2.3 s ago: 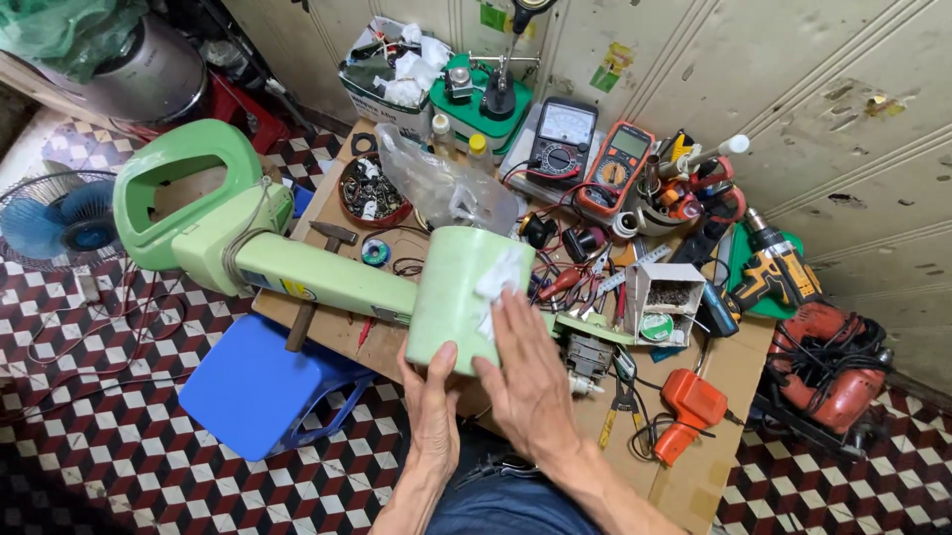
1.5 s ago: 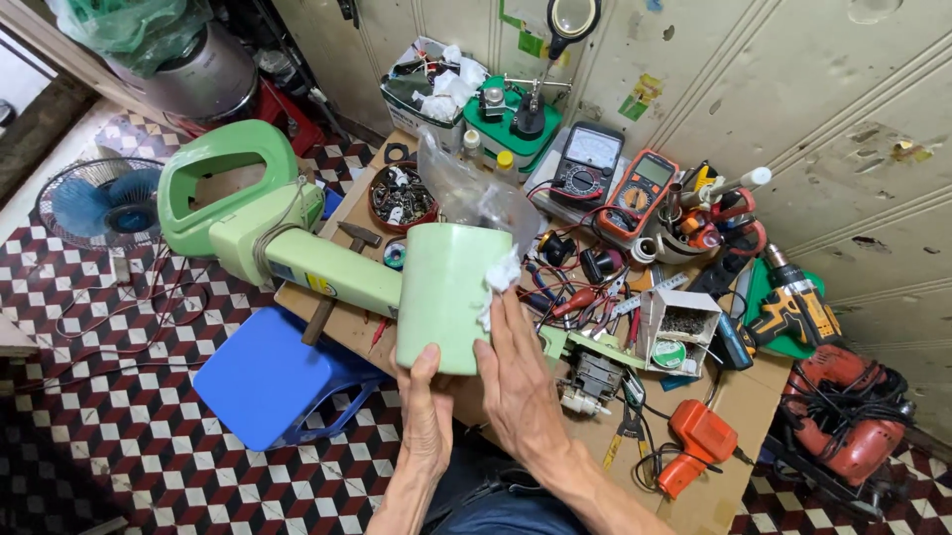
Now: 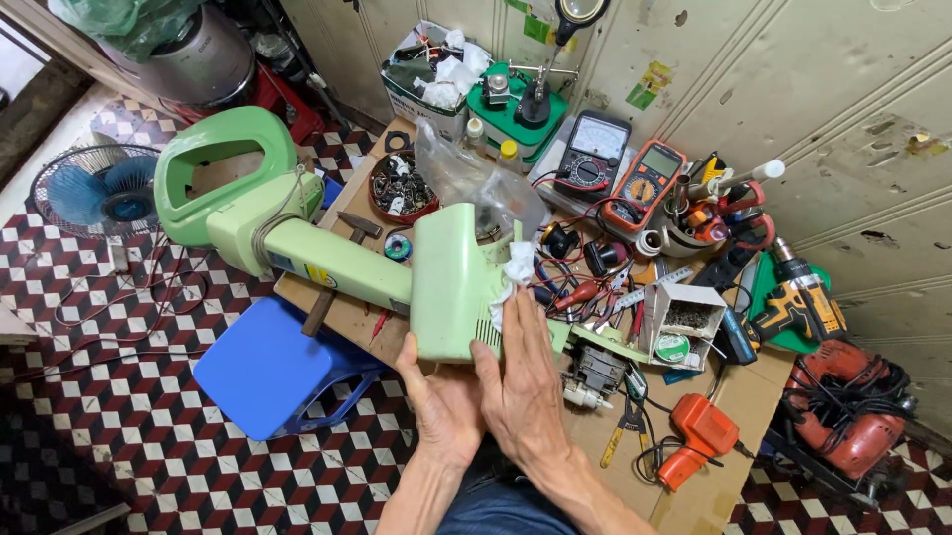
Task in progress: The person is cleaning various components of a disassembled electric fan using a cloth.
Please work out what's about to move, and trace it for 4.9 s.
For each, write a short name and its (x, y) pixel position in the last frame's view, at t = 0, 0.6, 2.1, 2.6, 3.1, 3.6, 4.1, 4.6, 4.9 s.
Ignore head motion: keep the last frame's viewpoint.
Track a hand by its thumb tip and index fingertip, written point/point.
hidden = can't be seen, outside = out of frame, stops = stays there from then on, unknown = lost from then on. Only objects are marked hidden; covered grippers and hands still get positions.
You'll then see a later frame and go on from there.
light green plastic motor cover: (458, 290) (458, 294) (459, 296) (468, 299) (460, 289) (501, 323) (486, 315) (518, 333) (513, 341)
small white cloth: (516, 270) (499, 261) (518, 246) (545, 247) (579, 266) (572, 274) (571, 306) (580, 300) (578, 281)
left hand: (403, 341)/(458, 315) (412, 347)/(459, 322) (395, 344)/(460, 320) (417, 358)/(453, 329) (425, 346)/(417, 311) (478, 377)/(449, 334) (455, 353)/(425, 309) (509, 406)/(453, 305) (511, 401)/(448, 307)
right hand: (482, 347)/(517, 295) (479, 331)/(504, 278) (516, 320)/(514, 276) (570, 266)/(548, 262) (599, 286)/(588, 262) (569, 275)/(583, 237) (571, 308)/(560, 305) (577, 280)/(565, 307) (574, 281)/(580, 274)

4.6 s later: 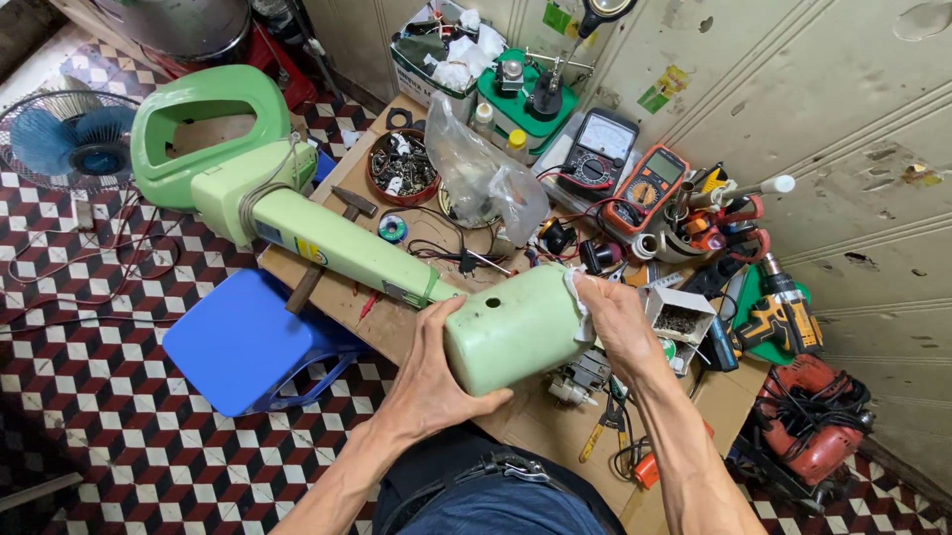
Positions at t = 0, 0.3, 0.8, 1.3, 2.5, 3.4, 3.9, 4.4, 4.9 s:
light green plastic motor cover: (515, 327) (512, 334) (511, 329) (541, 288) (541, 308) (522, 339) (512, 338) (513, 335) (521, 333)
small white cloth: (577, 297) (580, 278) (587, 285) (613, 308) (624, 382) (614, 367) (609, 342) (607, 315) (597, 289)
left hand: (503, 398)/(454, 294) (508, 393)/(448, 296) (498, 402)/(448, 297) (401, 294)/(397, 272) (431, 257)/(528, 277) (446, 317)/(493, 330) (448, 342)/(474, 337) (480, 374)/(442, 305) (513, 406)/(460, 293)
right hand: (575, 277)/(561, 304) (577, 277)/(581, 271) (594, 304)/(575, 305) (619, 320)/(605, 317) (633, 386)/(628, 352) (605, 381)/(595, 360) (603, 356)/(587, 342) (601, 331)/(575, 333) (595, 291)/(560, 306)

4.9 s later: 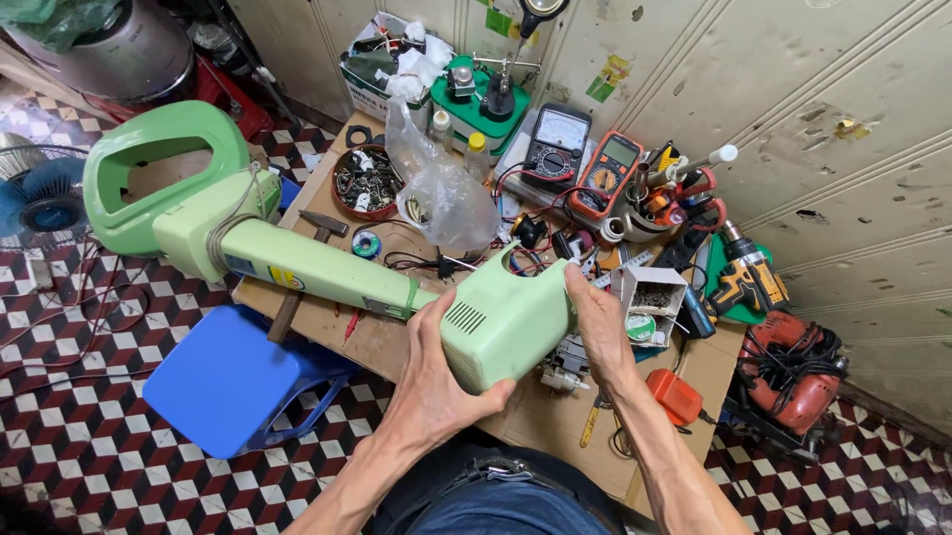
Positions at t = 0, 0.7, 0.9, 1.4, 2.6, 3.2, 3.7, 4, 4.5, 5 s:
light green plastic motor cover: (507, 320) (541, 328) (544, 332) (528, 324) (476, 305) (525, 307) (488, 322) (446, 319) stops
small white cloth: (574, 269) (601, 247) (606, 263) (622, 266) (526, 264) (583, 279) (542, 295) (515, 306) (519, 301) (488, 319)
left hand: (507, 390)/(443, 289) (546, 354)/(481, 291) (549, 346)/(502, 301) (519, 337)/(475, 308) (508, 332)/(441, 286) (543, 376)/(459, 301) (510, 394)/(439, 323) (474, 386)/(401, 327) (399, 333)/(420, 318) (405, 305)/(413, 291)
right hand: (572, 271)/(542, 291) (598, 258)/(598, 245) (615, 254)/(592, 249) (655, 260)/(642, 256) (517, 310)/(514, 265) (598, 288)/(561, 272) (566, 302)/(532, 295) (529, 312)/(505, 289) (538, 306)/(530, 287) (486, 362)/(483, 321)

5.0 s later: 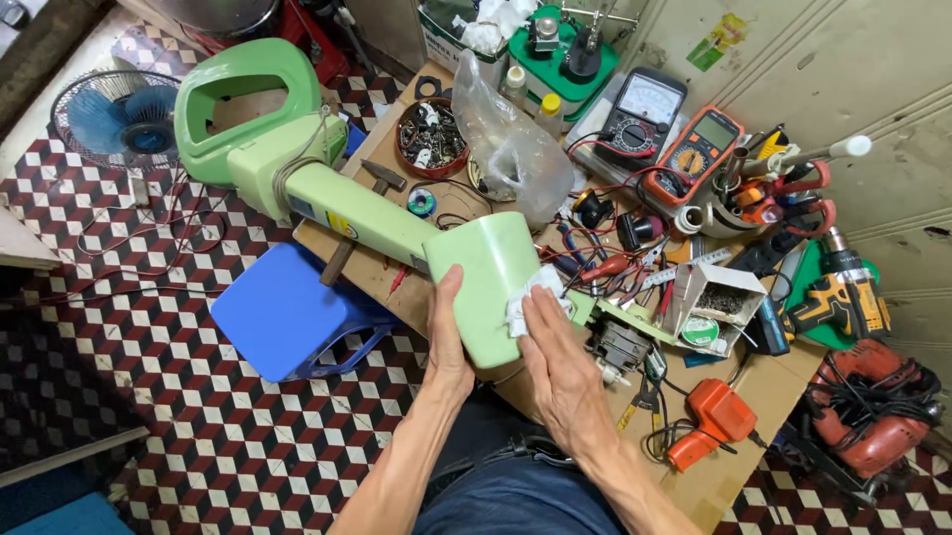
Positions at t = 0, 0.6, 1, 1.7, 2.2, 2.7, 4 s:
light green plastic motor cover: (488, 285) (487, 302) (477, 309) (478, 312) (477, 320) (461, 317) (464, 332)
small white cloth: (535, 297) (522, 276) (503, 283) (514, 296) (508, 279) (472, 304) (504, 331)
left hand: (450, 271)/(460, 256) (472, 287)/(440, 269) (468, 290)/(432, 269) (448, 290)/(434, 277) (445, 294)/(454, 277) (436, 297)/(420, 278) (463, 388)/(438, 292)
right hand: (527, 343)/(529, 299) (515, 320)/(516, 279) (495, 329)/(491, 285) (526, 319)/(519, 296) (524, 315)/(516, 276) (469, 363)/(476, 310) (516, 342)/(506, 330)

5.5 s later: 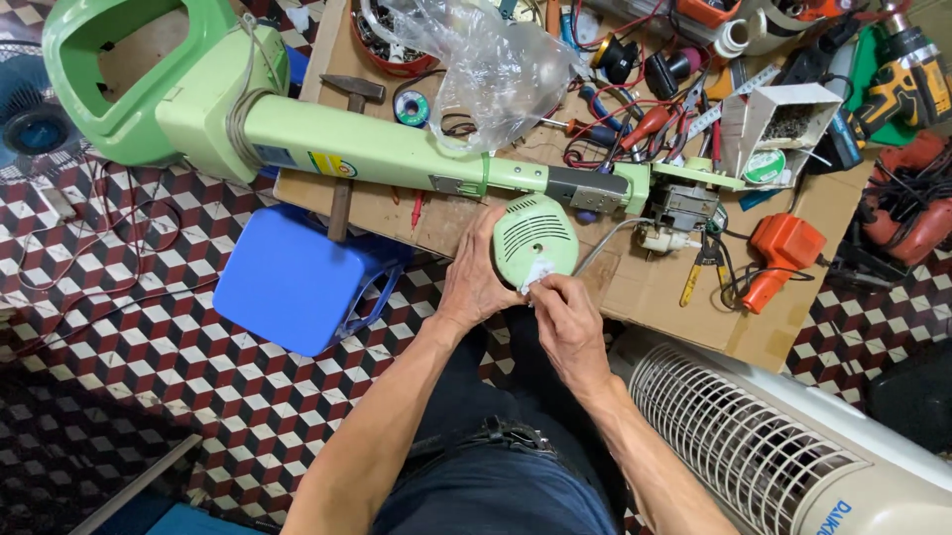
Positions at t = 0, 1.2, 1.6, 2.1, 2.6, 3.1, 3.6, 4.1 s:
light green plastic motor cover: (534, 242) (546, 232) (521, 244) (526, 240) (532, 243) (533, 241) (554, 241) (537, 223)
small white cloth: (537, 273) (493, 216) (518, 222) (547, 230) (574, 236) (575, 231) (579, 219) (584, 206)
left hand: (536, 294)/(496, 208) (527, 276)/(495, 207) (537, 294)/(488, 206) (543, 295)/(494, 205) (545, 299)/(493, 206) (541, 301)/(478, 209) (525, 292)/(561, 186) (524, 274)/(555, 182)
right hand: (536, 302)/(535, 286) (490, 228)/(494, 216) (532, 196)/(539, 191) (543, 199)/(547, 196) (575, 240)/(578, 232) (577, 242)/(579, 225) (571, 196)/(568, 199) (572, 220)/(579, 209)

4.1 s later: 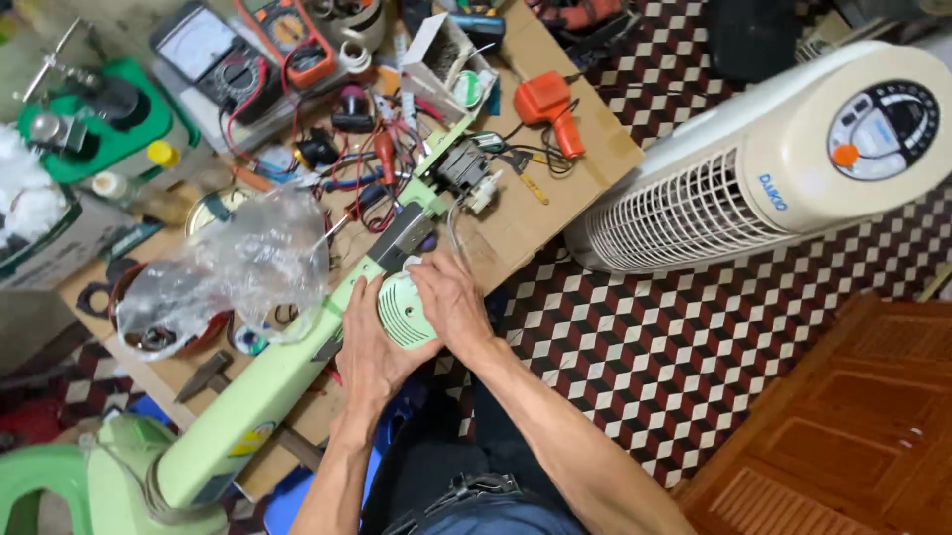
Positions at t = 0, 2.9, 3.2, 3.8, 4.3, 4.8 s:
light green plastic motor cover: (405, 309) (429, 312) (474, 297) stops
small white cloth: (412, 265) (459, 253) (449, 260) (508, 302) hidden hidden
left hand: (442, 341)/(378, 276) (453, 371)/(419, 305) (491, 342)/(439, 257) stops
right hand: (418, 280)/(412, 269) (450, 286)/(441, 288) (457, 259)/(442, 256) (505, 322)/(515, 298) (494, 262)/(494, 258) (500, 272)/(502, 269)

